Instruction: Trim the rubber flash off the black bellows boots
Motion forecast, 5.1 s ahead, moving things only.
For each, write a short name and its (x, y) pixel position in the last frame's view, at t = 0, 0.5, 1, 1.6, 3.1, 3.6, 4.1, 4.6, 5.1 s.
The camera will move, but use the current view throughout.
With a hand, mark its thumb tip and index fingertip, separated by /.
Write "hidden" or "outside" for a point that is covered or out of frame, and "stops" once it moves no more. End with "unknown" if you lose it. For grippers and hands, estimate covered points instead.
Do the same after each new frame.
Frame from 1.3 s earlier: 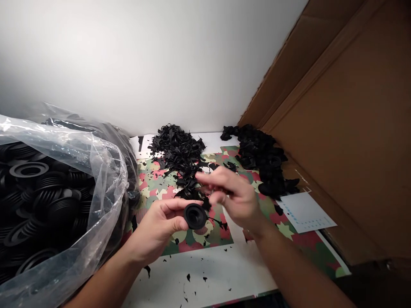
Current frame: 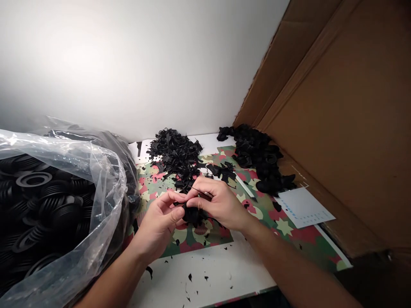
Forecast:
black rubber bellows boot: (191, 213) (176, 197) (170, 199) (171, 201) (174, 197) stops
small metal thread snips: (200, 189) (183, 207) (177, 211) hidden (178, 209) stops
left hand: (187, 205)/(185, 202) (177, 205)/(170, 184) (176, 207)/(166, 189) (177, 208)/(166, 191) (174, 206)/(168, 190) (175, 207)/(168, 192) (177, 206)/(171, 192) stops
right hand: (182, 196)/(187, 203) (189, 208)/(172, 193) (190, 209)/(168, 204) (193, 208)/(167, 208) (190, 208)/(172, 202) (189, 207)/(171, 203) (191, 208)/(173, 204) (193, 205)/(172, 202) (190, 209)/(171, 204)

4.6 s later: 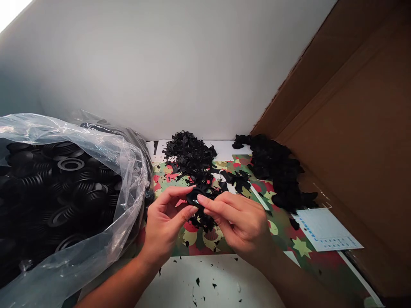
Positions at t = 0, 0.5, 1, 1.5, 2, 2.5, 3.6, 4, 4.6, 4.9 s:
small metal thread snips: (199, 204) (199, 207) (216, 190) (233, 175) (226, 187) (219, 200) (204, 208) (199, 211) hidden hidden
left hand: (196, 205)/(191, 191) (196, 206)/(192, 189) (197, 206)/(193, 191) (198, 203)/(188, 182) (201, 205)/(192, 188) (205, 207)/(197, 184) (197, 205)/(189, 187) (199, 207)/(192, 191) (198, 206)/(189, 190) (198, 208)/(188, 191)
right hand: (212, 205)/(193, 198) (210, 208)/(192, 201) (209, 208)/(193, 202) (238, 178)/(224, 164) (199, 200)/(209, 212) (197, 201)/(200, 197) (208, 209)/(192, 199) (208, 209)/(190, 203) (204, 206)/(190, 200) (206, 209)/(192, 203)

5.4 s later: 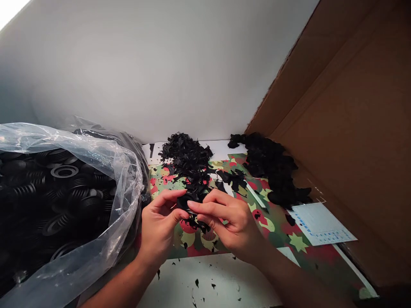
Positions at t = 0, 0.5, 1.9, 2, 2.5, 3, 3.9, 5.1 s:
long white stick tool: (256, 196) (256, 196) (256, 196) (256, 196) (252, 184) (248, 173) (241, 194) (212, 185)
left hand: (192, 209)/(183, 193) (194, 209)/(184, 193) (92, 187)/(95, 175) (146, 204)/(150, 186) (191, 195)/(192, 189) (180, 206)/(198, 205) (189, 201)/(192, 188) (196, 198)/(196, 198)
right hand: (201, 211)/(185, 207) (200, 208)/(185, 204) (196, 201)/(205, 203) (196, 196)/(203, 200) (230, 199)/(242, 201) (249, 186)/(248, 185) (220, 182)/(213, 199) (201, 188)/(201, 196)

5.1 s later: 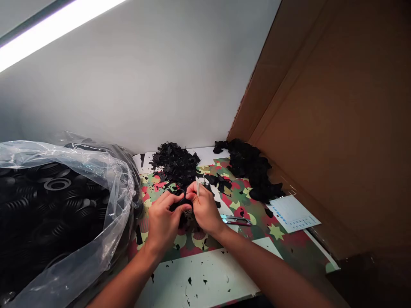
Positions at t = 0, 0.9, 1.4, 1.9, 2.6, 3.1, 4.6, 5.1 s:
black rubber bellows boot: (182, 206) (187, 198) (180, 202) (185, 198) (183, 200) (180, 199) (182, 204) (182, 208)
long white stick tool: (198, 187) (206, 181) (204, 190) (205, 180) (210, 184) (197, 208) (203, 186) (192, 192)
left hand: (186, 201)/(185, 201) (188, 204)/(181, 192) (185, 204)/(179, 188) (182, 202)/(185, 188) (188, 205)/(182, 197) (177, 193)/(179, 192) (184, 210)/(176, 186) (192, 211)/(188, 199)
right hand: (189, 192)/(190, 199) (192, 183)/(191, 186) (184, 193)/(181, 194) (199, 182)/(200, 187) (191, 194)/(197, 207) (183, 203)/(181, 205) (186, 190)/(185, 191) (189, 196)/(189, 206)

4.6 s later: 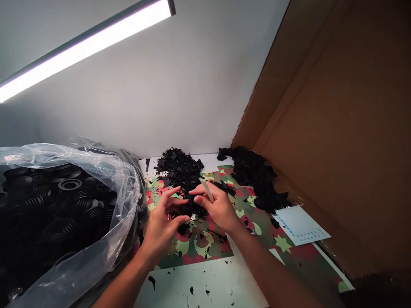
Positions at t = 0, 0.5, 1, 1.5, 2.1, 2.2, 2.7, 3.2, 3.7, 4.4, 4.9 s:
black rubber bellows boot: (186, 208) (186, 213) (192, 207) (189, 210) (185, 206) (185, 207) (186, 208) (182, 210) (184, 211) (198, 225) hidden
long white stick tool: (207, 191) (196, 198) (201, 187) (203, 191) (206, 197) (204, 199) (212, 194) (239, 191) (235, 211) (243, 190) (207, 213)
left hand: (188, 214)/(180, 190) (196, 215)/(192, 204) (196, 209)/(195, 210) (190, 209)/(188, 207) (192, 211)/(185, 199) (194, 212)/(187, 201) (190, 210)/(184, 203) (186, 207)/(184, 208) (187, 209)/(185, 210) (205, 228)/(202, 225) unknown
right hand: (191, 195)/(189, 196) (194, 201)/(194, 211) (197, 196)/(195, 201) (201, 189)/(204, 194) (192, 198)/(197, 211) (189, 201)/(195, 213) (194, 199)/(198, 215) (240, 180)/(205, 196) (196, 209)/(200, 215) (215, 180)/(215, 186) (192, 207)/(194, 190)

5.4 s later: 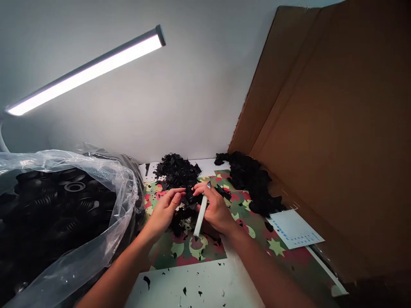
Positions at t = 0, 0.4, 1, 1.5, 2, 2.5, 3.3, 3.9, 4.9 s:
black rubber bellows boot: (189, 199) (176, 199) (182, 211) (183, 212) (190, 209) (184, 207) (184, 212) (180, 208) (181, 200)
long white stick tool: (202, 212) (208, 210) (194, 221) (196, 222) (207, 206) (206, 223) (203, 232) (209, 210) (226, 223)
left hand: (184, 194)/(188, 191) (183, 204)/(179, 190) (182, 212)/(188, 206) (189, 211)/(189, 211) (192, 213)/(190, 203) (186, 208)/(183, 206) (185, 207)/(184, 205) (183, 205)/(179, 203) (184, 203)/(179, 196)
right hand: (195, 203)/(191, 198) (198, 191)/(196, 185) (182, 205)/(181, 207) (189, 204)/(187, 208) (196, 187)/(198, 194) (191, 196)/(187, 198) (188, 204)/(183, 204) (206, 188)/(201, 189) (193, 203)/(193, 202)

